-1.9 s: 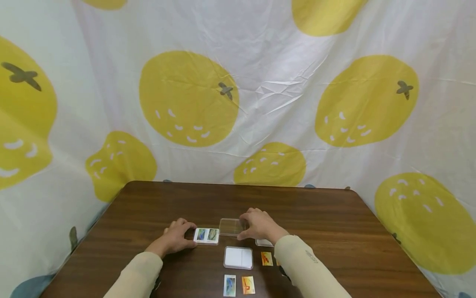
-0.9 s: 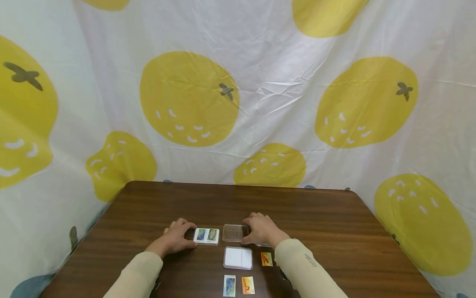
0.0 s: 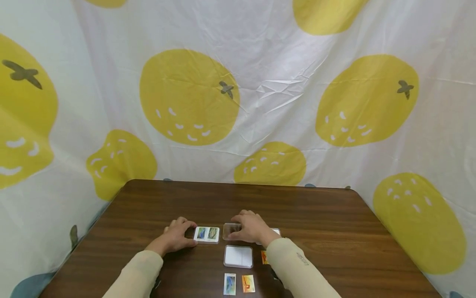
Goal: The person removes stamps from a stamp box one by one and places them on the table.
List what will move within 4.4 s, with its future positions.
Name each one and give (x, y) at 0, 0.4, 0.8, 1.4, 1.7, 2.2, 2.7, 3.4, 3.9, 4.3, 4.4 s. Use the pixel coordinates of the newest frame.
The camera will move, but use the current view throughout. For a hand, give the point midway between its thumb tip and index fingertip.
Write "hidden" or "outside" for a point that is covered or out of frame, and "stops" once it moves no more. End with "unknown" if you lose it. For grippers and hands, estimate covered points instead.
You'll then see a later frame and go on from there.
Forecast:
right hand: (233, 225) (223, 226) (221, 229) stops

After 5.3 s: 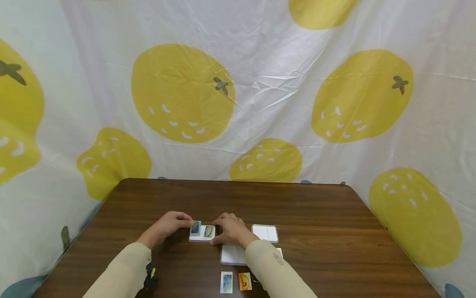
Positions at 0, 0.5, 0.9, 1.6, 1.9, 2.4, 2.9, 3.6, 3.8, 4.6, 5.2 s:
blue picture stamp: (196, 228) (191, 235) (187, 244) (187, 254) (185, 257) stops
left hand: (198, 220) (194, 226) (191, 234) (190, 244) (188, 246) (188, 246) (187, 246) (187, 244) (189, 241) (199, 223) (203, 217)

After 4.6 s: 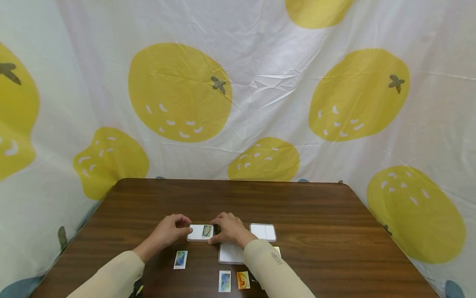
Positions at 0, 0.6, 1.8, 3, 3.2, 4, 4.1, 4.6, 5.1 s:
left hand: (197, 222) (201, 216) (210, 221) (208, 222) (208, 222) (207, 221) (206, 221) (204, 220) (204, 224)

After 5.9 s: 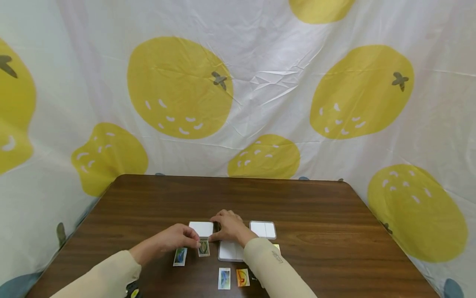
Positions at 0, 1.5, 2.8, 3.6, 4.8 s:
clear plastic box lid: hidden hidden (230, 227) (231, 227) (218, 222)
left hand: (204, 240) (203, 239) (223, 218) (224, 223) (213, 219)
right hand: (214, 225) (213, 224) (242, 219) (241, 223) (230, 218)

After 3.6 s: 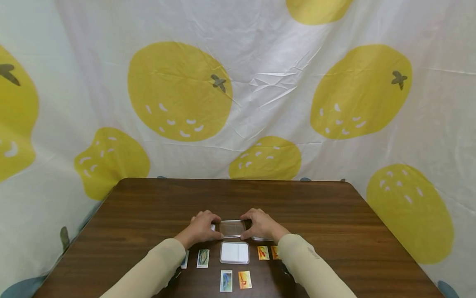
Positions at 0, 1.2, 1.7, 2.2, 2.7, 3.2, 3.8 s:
clear plastic box lid: (232, 228) (219, 224) (208, 228) (202, 230) (202, 231) (201, 232) hidden
left hand: (226, 225) (214, 220) (204, 222) (200, 224) (198, 227) (198, 228) unknown
right hand: (243, 224) (231, 220) (222, 222) (217, 226) stops

